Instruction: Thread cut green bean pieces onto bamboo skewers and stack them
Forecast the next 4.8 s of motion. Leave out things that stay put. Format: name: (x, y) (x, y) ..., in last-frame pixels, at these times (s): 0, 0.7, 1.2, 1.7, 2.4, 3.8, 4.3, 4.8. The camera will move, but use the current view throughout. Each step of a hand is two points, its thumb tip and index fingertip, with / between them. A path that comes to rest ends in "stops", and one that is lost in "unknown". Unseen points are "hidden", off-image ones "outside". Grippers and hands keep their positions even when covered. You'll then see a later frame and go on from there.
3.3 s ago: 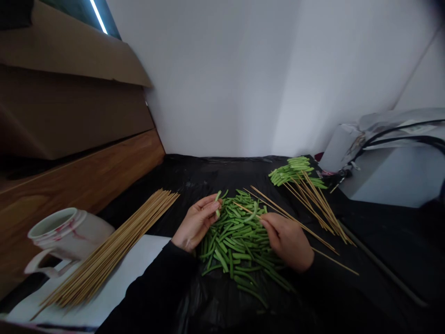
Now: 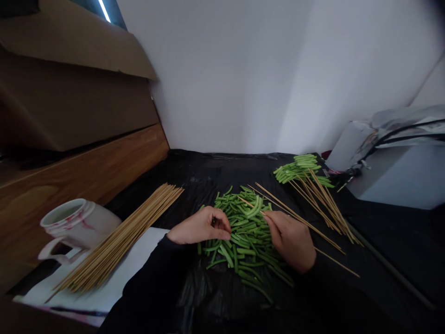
bamboo skewer with green bean pieces: (297, 235) (296, 235) (294, 236) (296, 238) (296, 238) (294, 243) stops
green bean piece: (255, 207) (255, 207) (250, 213) stops
green bean piece: hidden (226, 222) (226, 200) (229, 200) (230, 201) (234, 202) (236, 204) (237, 205)
left hand: (233, 238)/(231, 235) (232, 221)/(231, 222) (228, 201)/(229, 198) (229, 202)/(231, 201) (230, 202)/(232, 201) (236, 206)/(237, 206) (237, 208)/(239, 208) (239, 208)/(240, 209)
right hand: (269, 220)/(262, 216) (268, 221)/(261, 217) (265, 225)/(258, 220) (264, 225)/(257, 220) (265, 224)/(257, 220) (263, 226)/(256, 228) stops

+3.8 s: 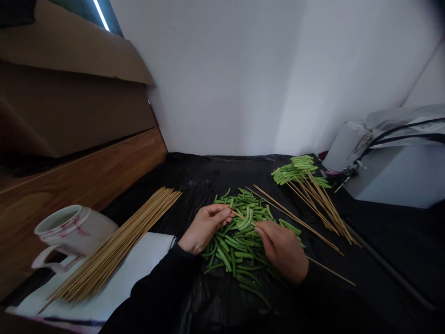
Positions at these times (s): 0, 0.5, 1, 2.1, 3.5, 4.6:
bamboo skewer with green bean pieces: (291, 246) (292, 246) (291, 247) (290, 248) (310, 225) (296, 233)
green bean piece: (247, 218) (247, 218) (247, 218) (245, 221) (270, 196) hidden
green bean piece: (231, 205) (233, 207) (234, 209) (242, 220) (267, 195) hidden
left hand: (232, 210)/(233, 209) (234, 211)/(236, 211) (235, 211)/(236, 212) (244, 222)/(242, 222) (241, 216)/(243, 215) (230, 207)/(228, 205)
right hand: (260, 230)/(253, 231) (260, 229)/(254, 231) (260, 229)/(254, 233) (258, 232)/(252, 237) (277, 205)/(279, 212) (265, 219)/(260, 220)

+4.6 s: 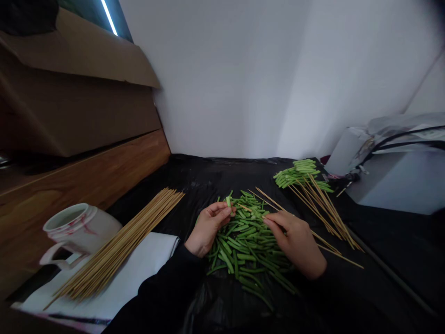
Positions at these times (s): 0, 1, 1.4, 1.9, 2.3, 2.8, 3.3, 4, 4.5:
bamboo skewer with green bean pieces: (299, 236) (300, 241) (303, 241) (298, 246) (299, 248) (295, 250) (295, 250) (304, 234) (303, 235)
green bean piece: (228, 203) (233, 204) (234, 205) (236, 207) (238, 208) (237, 208) (243, 216) (253, 204) (251, 206)
left hand: (234, 209)/(231, 207) (233, 208)/(236, 208) (235, 210)/(237, 211) (237, 213)/(240, 213) (239, 214)/(242, 215) (236, 212)/(236, 210) (242, 215)/(241, 218) (240, 229)/(243, 229) (241, 228)/(241, 228)
right hand: (268, 222)/(263, 223) (266, 227)/(258, 220) (269, 229)/(258, 221) (266, 230)/(255, 225) (265, 231)/(256, 229) (261, 231)/(253, 231) (260, 231)/(251, 230) (274, 221)/(265, 215) (272, 223)/(263, 216)

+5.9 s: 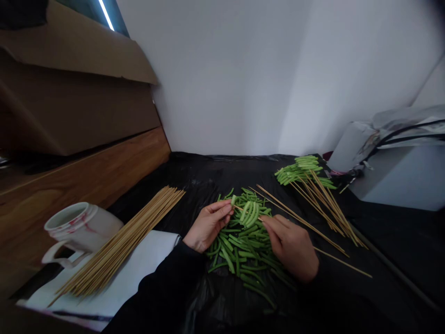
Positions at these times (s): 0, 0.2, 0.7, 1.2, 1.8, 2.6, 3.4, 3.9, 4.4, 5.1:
green bean piece: (233, 201) (233, 202) (235, 204) (238, 206) (242, 213) (248, 202) (247, 202) (240, 210) stops
left hand: (232, 208)/(232, 203) (232, 207)/(232, 203) (235, 210)/(234, 204) (238, 212)/(237, 207) (242, 213)/(240, 210) (233, 216)/(233, 217) (235, 215)/(234, 216) (231, 209)/(231, 202) stops

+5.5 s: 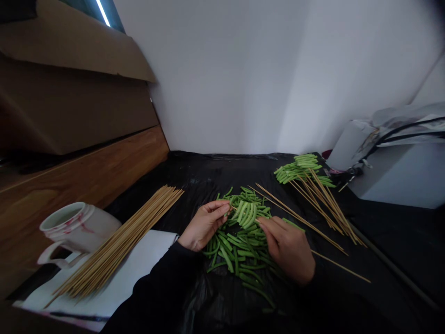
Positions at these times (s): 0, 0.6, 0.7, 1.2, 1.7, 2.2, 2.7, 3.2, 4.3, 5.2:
bamboo skewer with green bean pieces: (298, 243) (297, 243) (297, 243) (297, 243) (298, 244) (298, 245) (298, 247) (298, 247) (297, 249) (302, 196)
green bean piece: (229, 207) (230, 207) (229, 207) (230, 208) (231, 209) (232, 210) (235, 212) (235, 213) (235, 214) (250, 159)
left hand: (231, 207)/(230, 204) (231, 207)/(231, 203) (230, 206)/(229, 202) (230, 207)/(230, 203) (232, 209)/(231, 205) (233, 210)/(232, 206) (232, 209)/(232, 208) (234, 211)/(233, 210) (235, 213)/(233, 212) (220, 197)/(220, 193)
right hand: (265, 227)/(255, 222) (264, 228)/(255, 222) (264, 227)/(255, 222) (265, 227)/(255, 222) (264, 228)/(256, 225) (264, 228)/(254, 225) (264, 230)/(254, 223) (265, 230)/(254, 225) (264, 231)/(252, 226) (305, 199)/(296, 195)

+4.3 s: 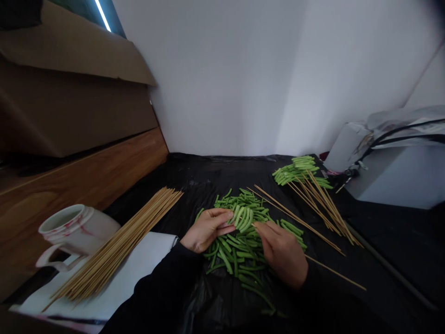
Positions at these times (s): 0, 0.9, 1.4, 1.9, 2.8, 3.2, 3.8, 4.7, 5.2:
bamboo skewer with green bean pieces: (296, 250) (300, 197) (339, 191) (331, 198) hidden hidden hidden hidden hidden
bare bamboo skewer: (295, 221) (295, 221) (295, 221) (295, 221) (292, 200) (302, 213) (328, 215) (299, 216) (304, 205)
green bean piece: (234, 215) (249, 161) hidden hidden hidden hidden hidden hidden hidden
left hand: (234, 214)/(232, 214) (219, 198)/(219, 194) (222, 203)/(225, 198) (223, 203)/(225, 200) (217, 197)/(218, 199) (216, 198)/(219, 207) (236, 218)/(236, 219) (241, 214)/(243, 213) (250, 208)/(252, 208)
right hand: (263, 232)/(251, 227) (302, 200)/(294, 196) (341, 203)/(335, 191) (335, 202)/(329, 197) (296, 204)/(294, 204) (287, 207)/(297, 219) (304, 208)/(311, 219) (279, 210)/(291, 219) (289, 204)/(293, 214)

